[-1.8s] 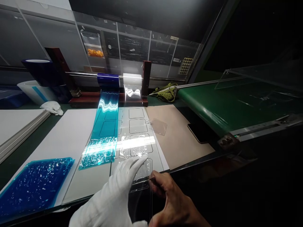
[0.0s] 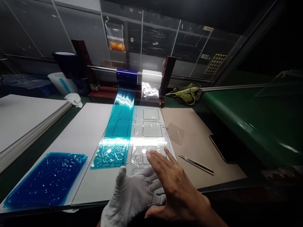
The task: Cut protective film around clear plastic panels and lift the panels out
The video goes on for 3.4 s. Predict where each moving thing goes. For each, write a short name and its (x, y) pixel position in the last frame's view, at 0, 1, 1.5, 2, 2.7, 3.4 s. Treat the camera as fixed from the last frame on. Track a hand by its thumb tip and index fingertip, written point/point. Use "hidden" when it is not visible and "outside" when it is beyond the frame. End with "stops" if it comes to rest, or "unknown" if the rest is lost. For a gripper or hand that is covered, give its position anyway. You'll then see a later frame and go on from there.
clear plastic panel: (149, 180) (149, 127) stops
clear plastic panel: (176, 134) (176, 134) (174, 130) (172, 126) (167, 174) (165, 176)
right hand: (146, 211)/(147, 155) (148, 135)/(145, 116) (161, 121)/(163, 111) (172, 121)/(169, 124) (189, 160)/(176, 160) (185, 161)/(176, 169)

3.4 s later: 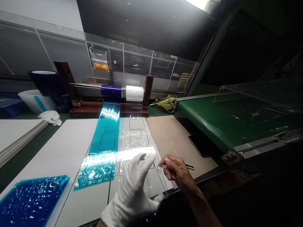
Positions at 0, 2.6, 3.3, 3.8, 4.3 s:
metal craft knife: (188, 166) hidden (152, 198) (171, 201) (184, 156)
clear plastic panel: (152, 178) (139, 200) (143, 203) (144, 194) (140, 173)
left hand: (155, 188)/(155, 156) (150, 219)/(141, 163) outside/(150, 166) (150, 207)/(144, 158) (145, 180)/(129, 147)
right hand: (165, 157)/(159, 167) outside/(148, 198) outside/(159, 207) (161, 217)/(171, 202) (172, 156)/(174, 146)

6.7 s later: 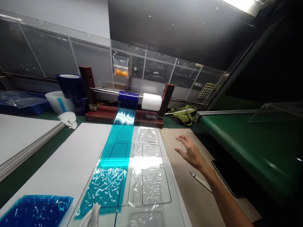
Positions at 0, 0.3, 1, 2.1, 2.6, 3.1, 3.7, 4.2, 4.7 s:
metal craft knife: (201, 182) (204, 185) (162, 216) (203, 212) (163, 202) (161, 187) (165, 188) (146, 194) (141, 198)
clear plastic panel: (146, 219) (146, 219) (149, 225) outside outside (130, 183) (117, 139) (114, 151) (108, 158)
panel covered in blue film: (104, 189) (104, 189) (104, 189) (104, 189) (104, 189) (104, 189) (104, 189) (106, 188) (98, 197)
right hand: (176, 147)/(174, 139) (197, 177)/(197, 174) (153, 208)/(151, 209) (199, 209)/(197, 211) (152, 200)/(152, 207) (159, 188)/(158, 190) (166, 189)/(164, 189) (143, 190)/(140, 195) (144, 196)/(141, 196)

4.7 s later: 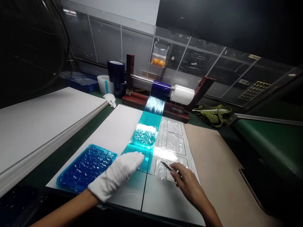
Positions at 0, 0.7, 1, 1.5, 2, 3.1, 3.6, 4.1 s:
metal craft knife: (173, 171) (150, 193) (137, 185) outside outside (194, 176) (174, 148) (219, 171)
clear plastic panel: (145, 134) (137, 165) stops
panel covered in blue film: (135, 161) outside outside outside outside (90, 170) stops
left hand: (134, 162)/(147, 159) outside outside outside outside/(107, 201) (97, 154)/(82, 141) unknown
right hand: (173, 171)/(169, 172) (139, 188)/(135, 190) (128, 185)/(126, 189) outside/(161, 223) outside (191, 175)/(189, 174) (169, 147)/(168, 151) (207, 166)/(204, 170)

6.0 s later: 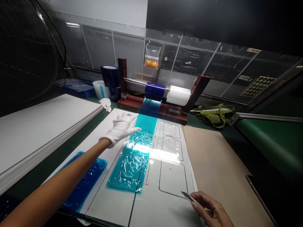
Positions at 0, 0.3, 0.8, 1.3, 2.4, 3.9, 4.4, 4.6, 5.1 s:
metal craft knife: (196, 204) (178, 180) (141, 148) (175, 176) (150, 221) (159, 159) (187, 184) (194, 192) (191, 169)
clear plastic panel: (130, 169) (129, 172) (128, 174) (130, 175) (120, 218) (77, 176) stops
clear plastic panel: (141, 132) (140, 141) (140, 141) (140, 141) (140, 141) (140, 143) (119, 196) stops
left hand: (140, 130)/(137, 117) (125, 156)/(125, 155) (120, 161)/(120, 160) (129, 175)/(125, 158) (100, 215)/(101, 191) (141, 147)/(143, 140) (113, 221)/(127, 200) unknown
right hand: (192, 202)/(190, 204) (167, 173)/(166, 177) (134, 147)/(134, 152) (166, 169)/(163, 173) outside (156, 159)/(155, 160) (186, 185)/(184, 183) (194, 192)/(191, 191) (192, 168)/(190, 170)

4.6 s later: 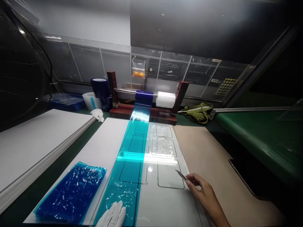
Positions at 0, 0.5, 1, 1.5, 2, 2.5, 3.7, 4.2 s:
metal craft knife: (187, 180) (184, 162) (186, 158) (206, 171) (193, 189) (167, 183) (221, 206) (203, 204)
clear plastic panel: (164, 147) (164, 147) (164, 146) (169, 193) (166, 209) (162, 209) (142, 173) (130, 146)
clear plastic panel: (163, 131) (163, 131) (164, 131) (167, 165) (167, 178) (166, 174) stops
right hand: (187, 180)/(186, 181) (184, 161)/(183, 163) (182, 156)/(183, 161) (207, 170)/(197, 169) (194, 188)/(186, 186) (158, 182)/(157, 186) (217, 206)/(212, 203) (201, 206)/(197, 202)

